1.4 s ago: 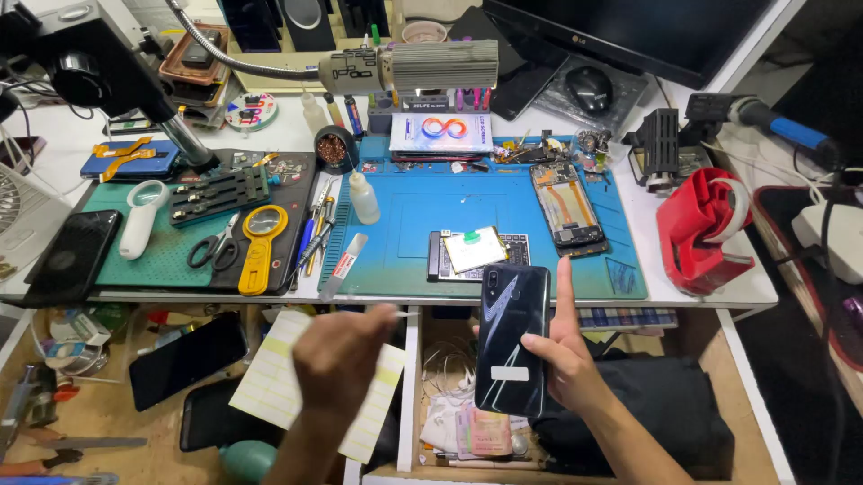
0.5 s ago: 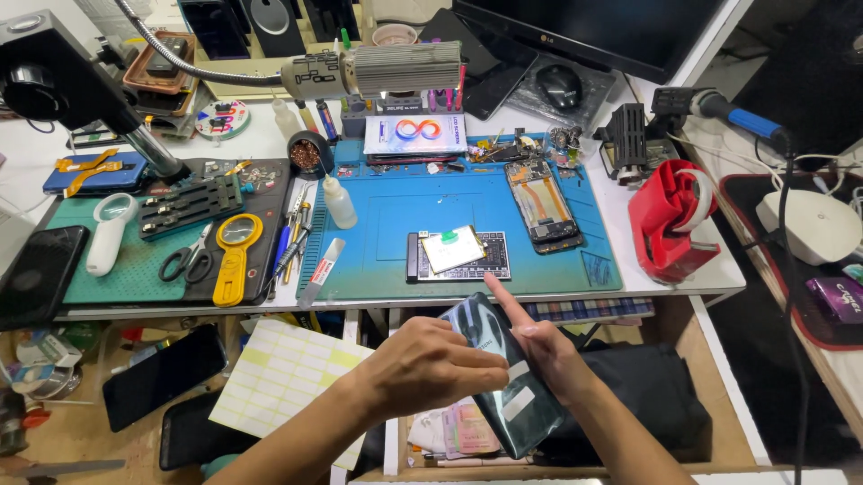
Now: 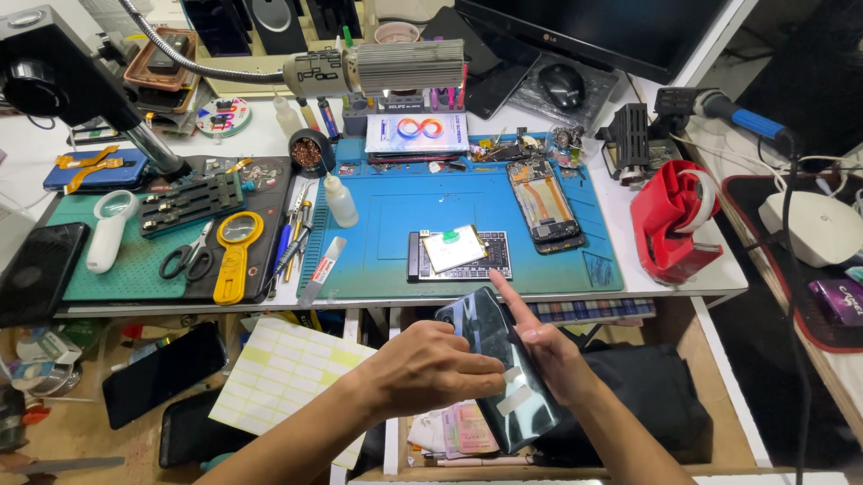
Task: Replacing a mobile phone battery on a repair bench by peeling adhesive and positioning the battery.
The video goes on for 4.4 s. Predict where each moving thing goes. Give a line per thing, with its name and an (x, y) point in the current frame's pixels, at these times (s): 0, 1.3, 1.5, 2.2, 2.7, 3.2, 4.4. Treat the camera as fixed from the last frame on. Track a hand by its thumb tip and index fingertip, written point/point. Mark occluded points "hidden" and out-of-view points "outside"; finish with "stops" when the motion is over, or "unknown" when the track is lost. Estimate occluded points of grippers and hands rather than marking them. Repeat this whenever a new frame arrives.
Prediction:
glossy black smartphone: (500, 369) (521, 325) (532, 318) (517, 320) (515, 319) (572, 303) (609, 269)
small white label sticker: (512, 375) (519, 339) (528, 331) (513, 333) (511, 332) (574, 320) (589, 294)
black phone case: (205, 430) (205, 430) (205, 430) (205, 430) (194, 429) (64, 322) (600, 247)
left hand: (488, 365)/(495, 380) (523, 430)/(548, 370) (486, 366)/(480, 326) (188, 441)/(176, 406) (146, 440)/(134, 429) (31, 389)/(21, 369) (507, 435)/(507, 432)
right hand: (523, 333)/(493, 274) (562, 311)/(542, 245) (543, 304)/(567, 245) (524, 307)/(525, 264) (522, 305)/(524, 264) (589, 277)/(571, 259) (625, 262)/(621, 243)

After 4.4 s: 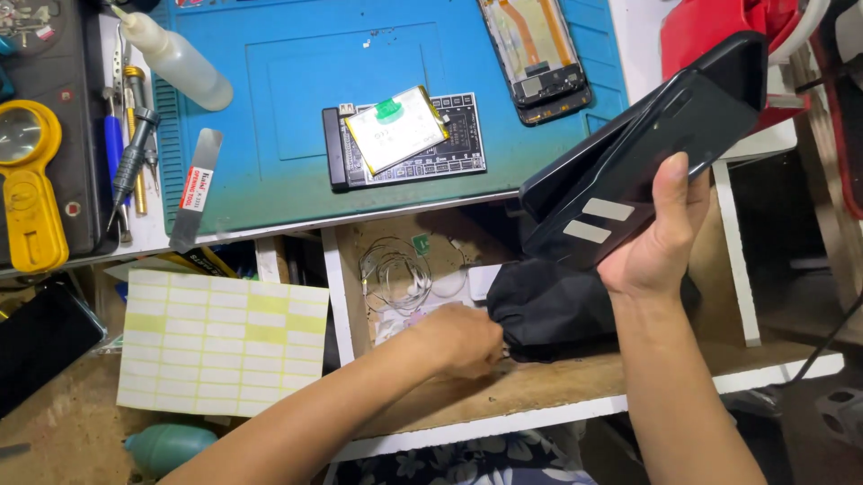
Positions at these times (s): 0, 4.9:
left hand: (484, 351)/(484, 344) (554, 422)/(557, 408)
right hand: (679, 160)/(670, 119) (823, 182)/outside

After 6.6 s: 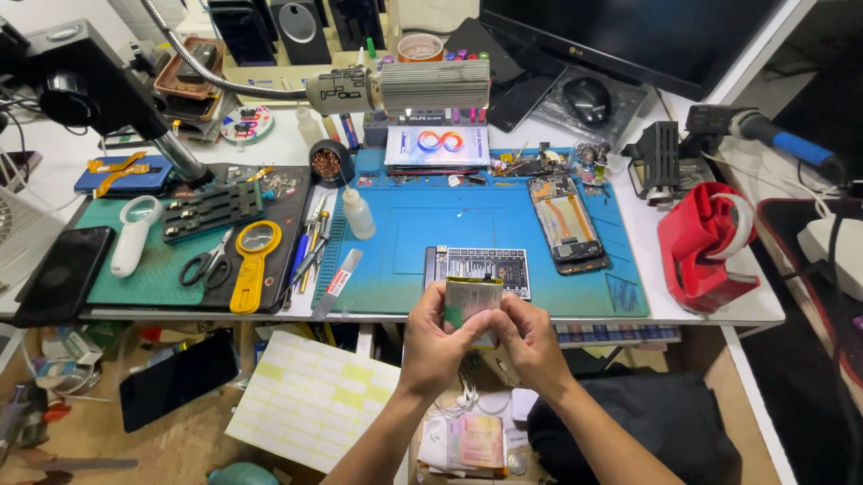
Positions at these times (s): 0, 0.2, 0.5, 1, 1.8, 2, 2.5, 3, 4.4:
silver phone battery with green tab: (473, 303) (465, 337) (467, 344) (468, 347) (492, 321) (498, 310) (529, 304) stops
left hand: (499, 315)/(475, 302) (475, 332)/(471, 290) (460, 322)/(463, 308) (467, 322)/(458, 295) (446, 298)/(462, 290) (456, 302)/(465, 301) (324, 256)/(333, 236) (311, 258)/(294, 263) (285, 251)/(299, 251)
right hand: (491, 314)/(487, 333) (487, 320)/(486, 346) (475, 323)/(486, 349) (467, 335)/(468, 350) (512, 305)/(496, 312) (526, 324)/(488, 286) (532, 294)/(503, 285) (514, 311)/(501, 281) (526, 308)/(502, 279)

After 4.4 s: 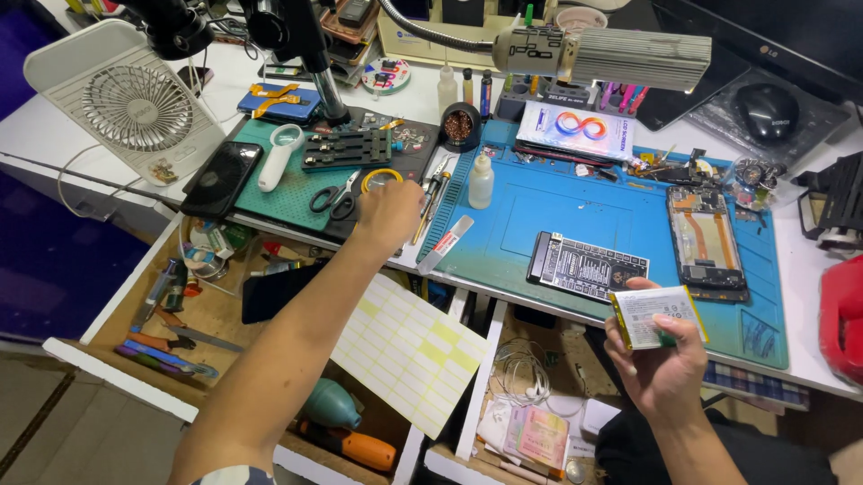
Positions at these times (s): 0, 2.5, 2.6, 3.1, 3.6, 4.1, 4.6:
silver phone battery with green tab: (657, 317) (658, 345) (658, 350) (646, 353) (709, 329) (687, 334) (686, 335)
gold-handled craft knife: (429, 209) hidden (559, 308) (548, 307) (535, 338) (561, 385) (557, 377)
right hand: (657, 322)/(631, 286) (675, 327)/(624, 326) (669, 338)/(619, 330) (669, 333)/(612, 340) (758, 321)/(686, 300) (749, 334)/(664, 311) (757, 342)/(661, 311)

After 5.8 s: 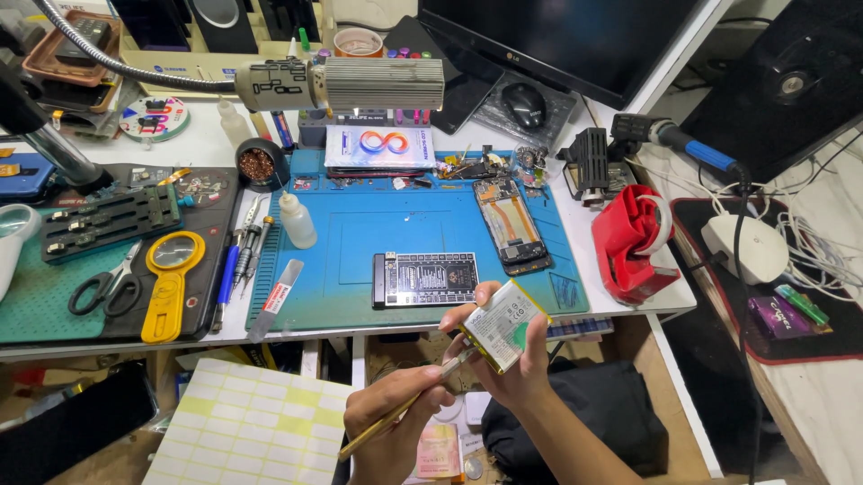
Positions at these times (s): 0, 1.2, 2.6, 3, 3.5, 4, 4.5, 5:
silver phone battery with green tab: (506, 325) (502, 327) (503, 327) (501, 324) (488, 328) (492, 325) (497, 324) (501, 327)
gold-handled craft knife: (406, 404) (396, 407) (403, 414) (415, 415) (419, 418) (401, 404) stops
left hand: (442, 392)/(438, 373) (431, 390)/(426, 370) (451, 397)/(447, 385) (456, 401)/(455, 389) (458, 402)/(457, 390) (437, 393)/(442, 381) (439, 398)/(440, 377) (433, 393)/(441, 368)
right hand: (543, 323)/(481, 308) (539, 326)/(481, 306) (544, 329)/(483, 310) (543, 307)/(477, 309) (522, 293)/(461, 311) (484, 341)/(461, 298) (481, 347)/(465, 302) (479, 356)/(470, 308)

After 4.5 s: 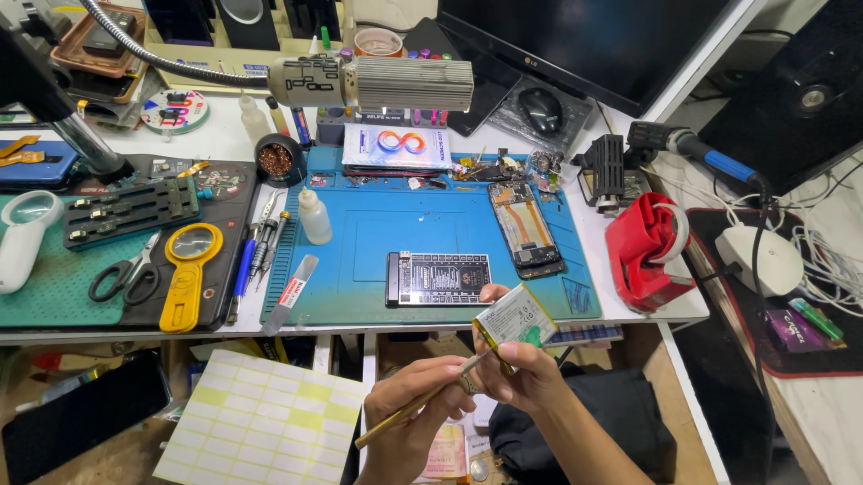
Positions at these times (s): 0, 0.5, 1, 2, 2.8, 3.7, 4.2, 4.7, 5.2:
silver phone battery with green tab: (516, 323) (521, 326) (525, 327) (523, 332) (517, 330) (500, 335) (500, 337) (504, 335) (510, 330)
gold-handled craft knife: (422, 397) (415, 396) (419, 390) (414, 383) (409, 379) (419, 409) (418, 405) (422, 403) (415, 395)
left hand: (458, 395)/(460, 374) (452, 390)/(459, 366) (452, 388)/(458, 366) (442, 380)/(452, 364) (439, 373)/(445, 361) (462, 392)/(459, 377) (458, 393)/(458, 378) (459, 393)/(460, 378) (449, 389)/(454, 369)
right hand: (500, 346)/(484, 301) (499, 355)/(489, 307) (498, 352)/(493, 308) (489, 350)/(495, 309) (491, 352)/(486, 312) (496, 347)/(463, 319) (501, 349)/(463, 324) (498, 352)/(471, 321) (490, 351)/(479, 316)

